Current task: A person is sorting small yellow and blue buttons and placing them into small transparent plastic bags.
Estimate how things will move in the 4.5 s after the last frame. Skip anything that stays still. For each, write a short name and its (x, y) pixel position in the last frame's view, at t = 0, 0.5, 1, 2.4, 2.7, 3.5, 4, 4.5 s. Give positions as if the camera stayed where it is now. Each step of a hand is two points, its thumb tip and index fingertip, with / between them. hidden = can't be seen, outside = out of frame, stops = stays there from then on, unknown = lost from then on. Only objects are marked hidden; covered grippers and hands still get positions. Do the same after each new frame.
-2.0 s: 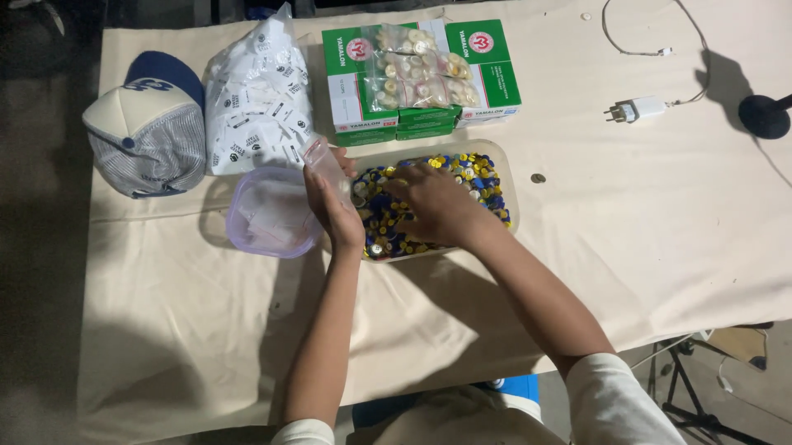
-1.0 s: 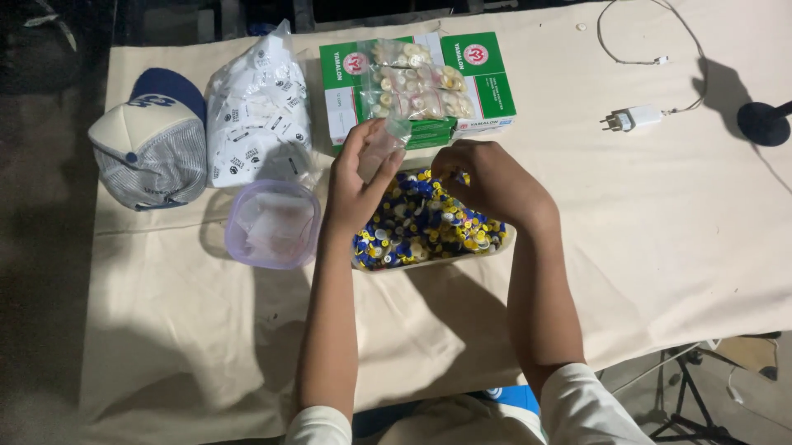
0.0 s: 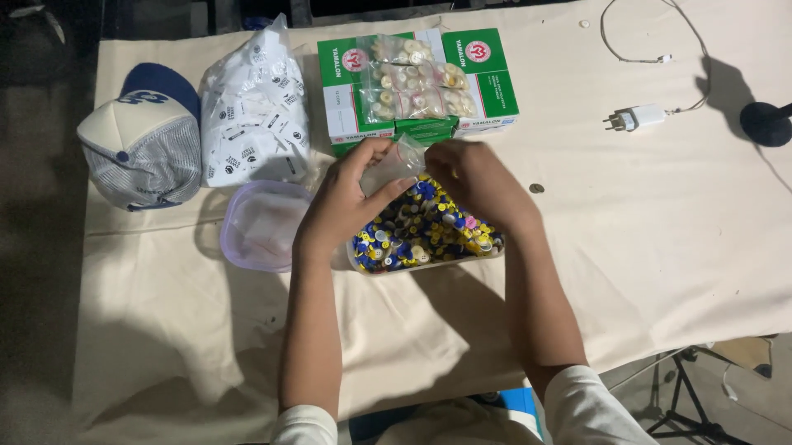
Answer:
small transparent zip bag: (392, 167) (423, 185) (422, 175) (400, 148) (345, 129) (357, 136) (380, 143) (379, 146)
left hand: (407, 178)/(399, 153) (442, 199)/(429, 163) (436, 192)/(413, 170) (410, 157)/(390, 106) (356, 146)/(341, 96) (354, 150)/(364, 108) (378, 156)/(383, 112) (396, 159)/(382, 120)
right hand: (434, 168)/(421, 168) (457, 174)/(447, 166) (454, 192)/(442, 180) (418, 202)/(403, 187) (437, 206)/(416, 195) (436, 196)/(428, 187) (432, 197)/(422, 200) (438, 179)/(433, 178)

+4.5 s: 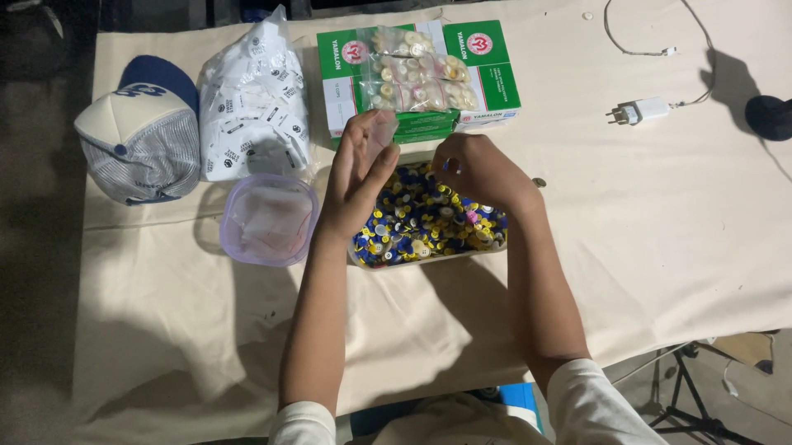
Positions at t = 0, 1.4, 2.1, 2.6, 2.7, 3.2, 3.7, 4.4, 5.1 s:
small transparent zip bag: (379, 136) (371, 153) (370, 151) (363, 150) (364, 151) (363, 153) (374, 148) (405, 172) (380, 165)
left hand: (395, 150)/(382, 110) (373, 142)/(385, 109) (374, 142)/(384, 111) (366, 138)/(374, 108) (367, 140)/(375, 110) (369, 141)/(377, 110) (383, 150)/(390, 119) (425, 185)/(421, 145) (374, 153)/(404, 123)
right hand: (439, 171)/(433, 171) (449, 210)/(441, 168) (424, 200)/(398, 187) (358, 230)/(363, 215) (360, 229)/(365, 212) (427, 196)/(415, 180) (444, 176)/(429, 163) (457, 172)/(448, 155) (428, 186)/(426, 144)

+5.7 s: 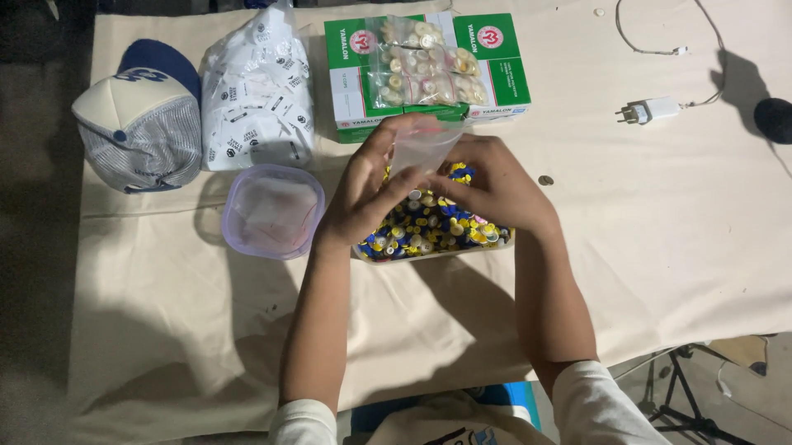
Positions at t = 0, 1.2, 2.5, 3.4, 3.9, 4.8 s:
small transparent zip bag: (422, 151) (454, 175) (356, 141) (377, 135) (396, 167) (412, 179)
left hand: (416, 174)/(430, 120) (444, 195)/(440, 176) (338, 127)/(374, 101) (393, 138)/(389, 100) (426, 177)/(415, 131) (450, 167)/(449, 152)
right hand: (425, 184)/(412, 170) (456, 196)/(443, 176) (437, 207)/(437, 173) (432, 183)/(421, 172) (436, 166)/(415, 166) (454, 147)/(442, 202)

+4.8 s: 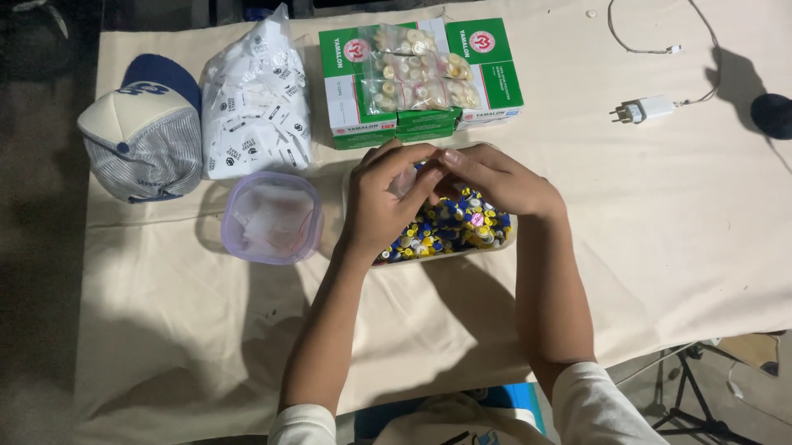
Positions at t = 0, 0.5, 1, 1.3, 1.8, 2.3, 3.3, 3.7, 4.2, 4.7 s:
small transparent zip bag: (402, 182) (396, 181) (397, 182) (390, 184) (385, 178) (391, 180) (404, 184) (413, 183) (423, 182) (433, 181)
left hand: (439, 169)/(438, 154) (431, 165)/(432, 157) (424, 167)/(427, 161) (426, 171)/(426, 169) (432, 167)/(422, 163) (436, 170)/(428, 169) (437, 165)/(436, 156) (430, 164)/(433, 150) (422, 163)/(426, 154) (420, 162)/(425, 146)
right hand: (442, 149)/(433, 203) (441, 145)/(443, 183) (429, 162)/(425, 176) (432, 167)/(432, 176) (436, 155)/(441, 177) (437, 150)/(445, 183) (442, 136)/(443, 167) (438, 134)/(446, 163) (434, 135)/(442, 170) (440, 136)/(435, 174)

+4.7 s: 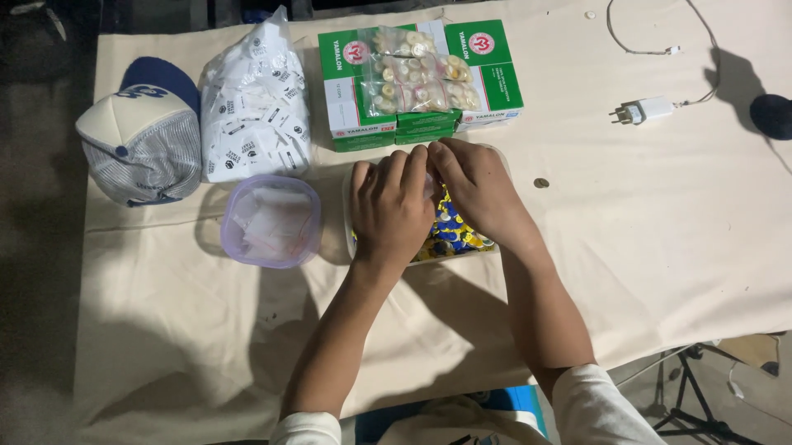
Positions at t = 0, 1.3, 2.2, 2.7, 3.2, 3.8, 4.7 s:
small transparent zip bag: (432, 185) hidden (398, 205) (392, 189) (397, 207) (383, 182) (370, 175)
left hand: (419, 166)/(424, 150) (406, 156)/(419, 180) (415, 162)/(429, 174) (415, 166)/(422, 181) (410, 162)/(419, 176) (401, 164)/(411, 175) (392, 168)/(399, 137)
right hand: (439, 141)/(434, 178) (434, 167)/(419, 151) (429, 160)/(418, 149) (430, 165)/(418, 154) (427, 158)/(415, 156) (417, 148)/(410, 148) (454, 181)/(447, 172)

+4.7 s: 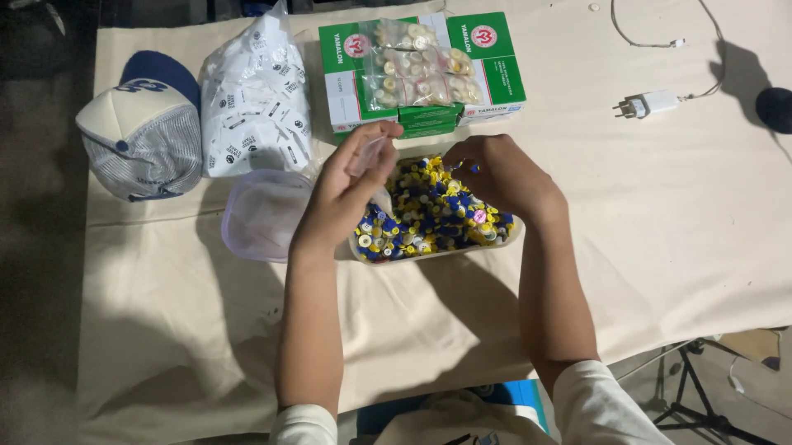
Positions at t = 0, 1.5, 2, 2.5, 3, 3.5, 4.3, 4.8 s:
small transparent zip bag: (370, 167) (370, 154) (424, 175) (421, 164) (468, 146) (497, 134) (489, 145) (486, 153)
left hand: (393, 160)/(399, 129) (363, 130)/(385, 107) (436, 189)/(429, 194) (405, 157)/(424, 103) (445, 226)/(390, 182) (453, 197)/(439, 174) (427, 189)/(435, 172) (424, 188)/(431, 178)
right hand: (455, 174)/(448, 165) (436, 164)/(442, 156) (443, 159)/(431, 154) (440, 171)/(438, 119) (475, 146)/(468, 142) (506, 132)/(502, 128) (489, 137)/(483, 123) (458, 176)/(473, 139)

